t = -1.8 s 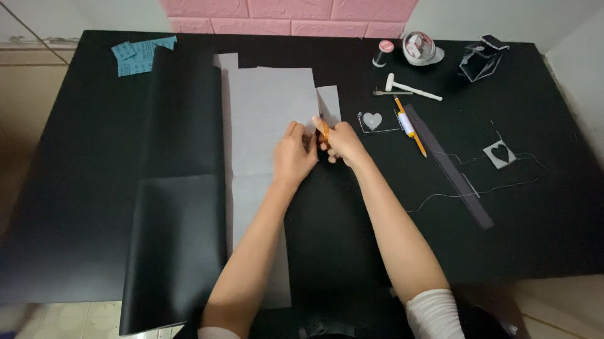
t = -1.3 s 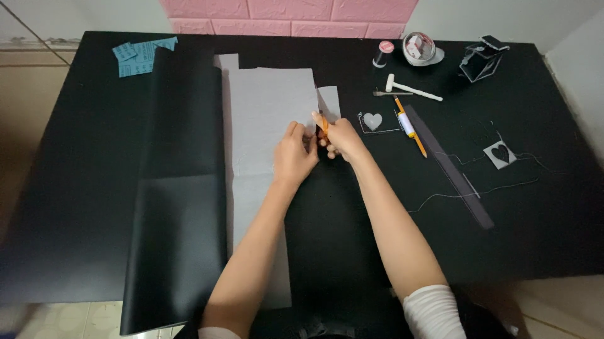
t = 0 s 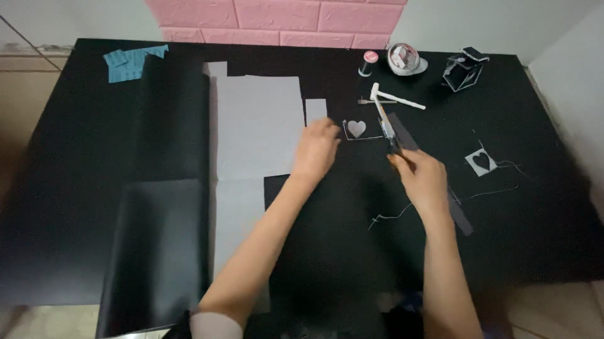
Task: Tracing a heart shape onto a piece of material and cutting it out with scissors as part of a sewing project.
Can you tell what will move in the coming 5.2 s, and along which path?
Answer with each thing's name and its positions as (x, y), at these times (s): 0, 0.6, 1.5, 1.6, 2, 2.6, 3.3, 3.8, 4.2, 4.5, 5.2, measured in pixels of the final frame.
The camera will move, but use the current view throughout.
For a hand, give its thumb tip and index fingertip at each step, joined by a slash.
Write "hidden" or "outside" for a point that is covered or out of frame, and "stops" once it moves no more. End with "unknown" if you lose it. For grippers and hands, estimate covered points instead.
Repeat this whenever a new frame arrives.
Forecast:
orange-handled scissors: (390, 137) (392, 169) (380, 170) (379, 171) hidden hidden (376, 169) stops
black stitched piece with grey heart: (363, 128) (337, 98) (325, 139) (333, 142) (340, 144) (340, 137) (301, 140) (314, 155) (317, 159) stops
left hand: (336, 140)/(337, 134) (331, 117)/(331, 112) (309, 138)/(312, 138) (317, 141)/(317, 144) (320, 145)/(321, 150) (312, 129)/(316, 121) (309, 133)/(301, 126) (328, 146)/(324, 137) (331, 154)/(328, 142) stops
right hand: (392, 156)/(397, 153) (397, 187)/(403, 181) (384, 187)/(393, 184) (384, 188)/(394, 185) (372, 153)/(363, 158) (355, 143)/(361, 145) (385, 194)/(391, 191) (384, 186)/(396, 174) stops

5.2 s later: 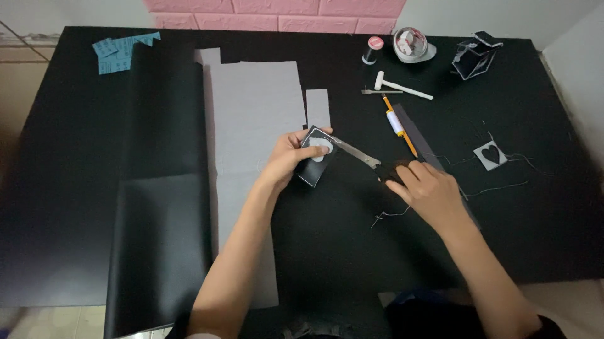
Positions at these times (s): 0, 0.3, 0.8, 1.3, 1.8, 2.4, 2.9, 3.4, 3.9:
orange-handled scissors: (377, 166) (385, 162) (380, 161) (375, 165) (375, 173) (375, 171) (379, 167) (378, 171) (394, 153)
black stitched piece with grey heart: (316, 156) (317, 155) (317, 154) (315, 169) (306, 176) (309, 182) (309, 179) (308, 182) (326, 150)
left hand: (330, 150)/(329, 136) (330, 150)/(329, 137) (330, 148)/(328, 137) (331, 167)/(333, 158) (324, 179)/(329, 166) (325, 186)/(333, 175) (325, 184)/(335, 172) (328, 186)/(336, 174) (314, 141)/(320, 142)
right hand: (388, 184)/(398, 171) (389, 182)/(401, 171) (382, 180)/(401, 162) (388, 182)/(398, 161) (391, 186)/(394, 168) (391, 183)/(393, 166) (393, 182)/(398, 169) (394, 183)/(395, 172) (395, 170)/(406, 162)

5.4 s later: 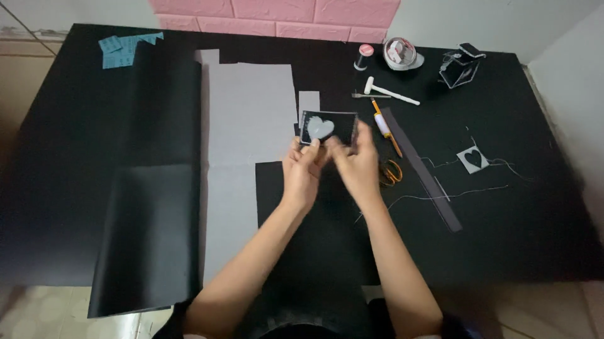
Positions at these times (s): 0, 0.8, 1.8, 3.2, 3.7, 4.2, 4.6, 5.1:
black stitched piece with grey heart: (328, 130) (387, 119) (324, 163) (327, 121) stops
small grey rectangle of material: (310, 103) (310, 103) (310, 103) (307, 156) (311, 159) (324, 152) stops
orange pencil: (387, 129) (387, 129) (387, 129) (387, 129) (388, 128) (392, 155) (377, 140) (365, 147)
left hand: (315, 140)/(311, 138) (333, 154)/(324, 129) (286, 140)/(281, 145) (307, 158)/(297, 140) (305, 174)/(307, 166) (322, 165)/(324, 150) stops
right hand: (327, 138)/(346, 122) (397, 127)/(396, 129) (342, 158)/(349, 156) (339, 139)/(342, 118) (396, 143)/(400, 142) (355, 145)/(353, 141) (336, 138)/(345, 154) (336, 139)/(342, 159)

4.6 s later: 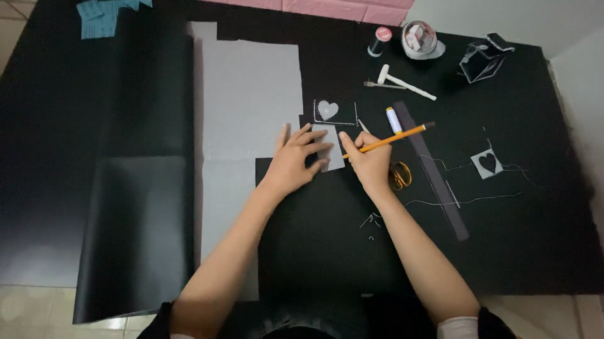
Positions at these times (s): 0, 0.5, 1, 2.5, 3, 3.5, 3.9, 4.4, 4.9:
orange pencil: (390, 139) (375, 146) (373, 147) (387, 148) (373, 145) (374, 145) (374, 144) (393, 152) (386, 136)
right hand: (344, 133)/(353, 153) (344, 135)/(350, 158) (343, 136)/(349, 160) (347, 133)/(351, 153) (348, 132)/(353, 158) (350, 132)/(354, 159) (352, 132)/(354, 158) (353, 135)/(354, 137) (356, 130)/(350, 148)

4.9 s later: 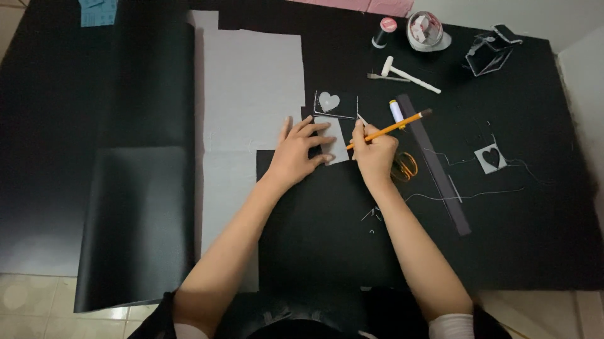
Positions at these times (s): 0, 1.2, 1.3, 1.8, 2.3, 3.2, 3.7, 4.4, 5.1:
orange pencil: (389, 129) (401, 135) (400, 142) (395, 131) (378, 136) (390, 134) (376, 135) (377, 134) (381, 136)
right hand: (359, 122)/(353, 141) (361, 126)/(357, 134) (361, 131)/(358, 136) (355, 136)/(354, 140) (352, 127)/(353, 147) (362, 123)/(357, 146) (354, 125)/(356, 149) (353, 129)/(359, 156) (353, 130)/(353, 151)

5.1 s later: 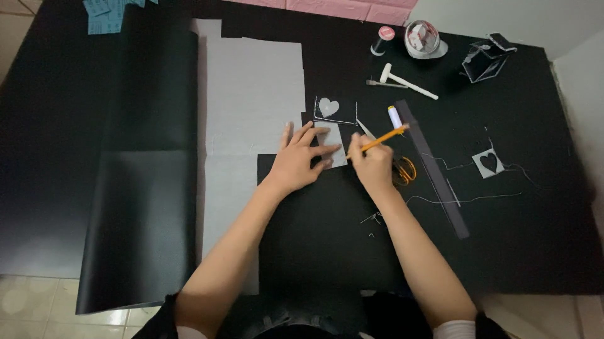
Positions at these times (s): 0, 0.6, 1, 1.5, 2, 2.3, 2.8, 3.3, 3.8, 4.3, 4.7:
orange pencil: (379, 140) (375, 136) (376, 135) (377, 139) (376, 136) (377, 138) (377, 137) (375, 135) (373, 137) (369, 140) (368, 135)
right hand: (352, 134)/(352, 155) (348, 132)/(351, 155) (352, 130)/(354, 153) (356, 131)/(355, 154) (347, 133)/(353, 156) (347, 133)/(352, 157) (353, 130)/(356, 156) (350, 133)/(351, 154) (345, 132)/(349, 156) (341, 137)/(347, 159) (340, 137)/(346, 159)

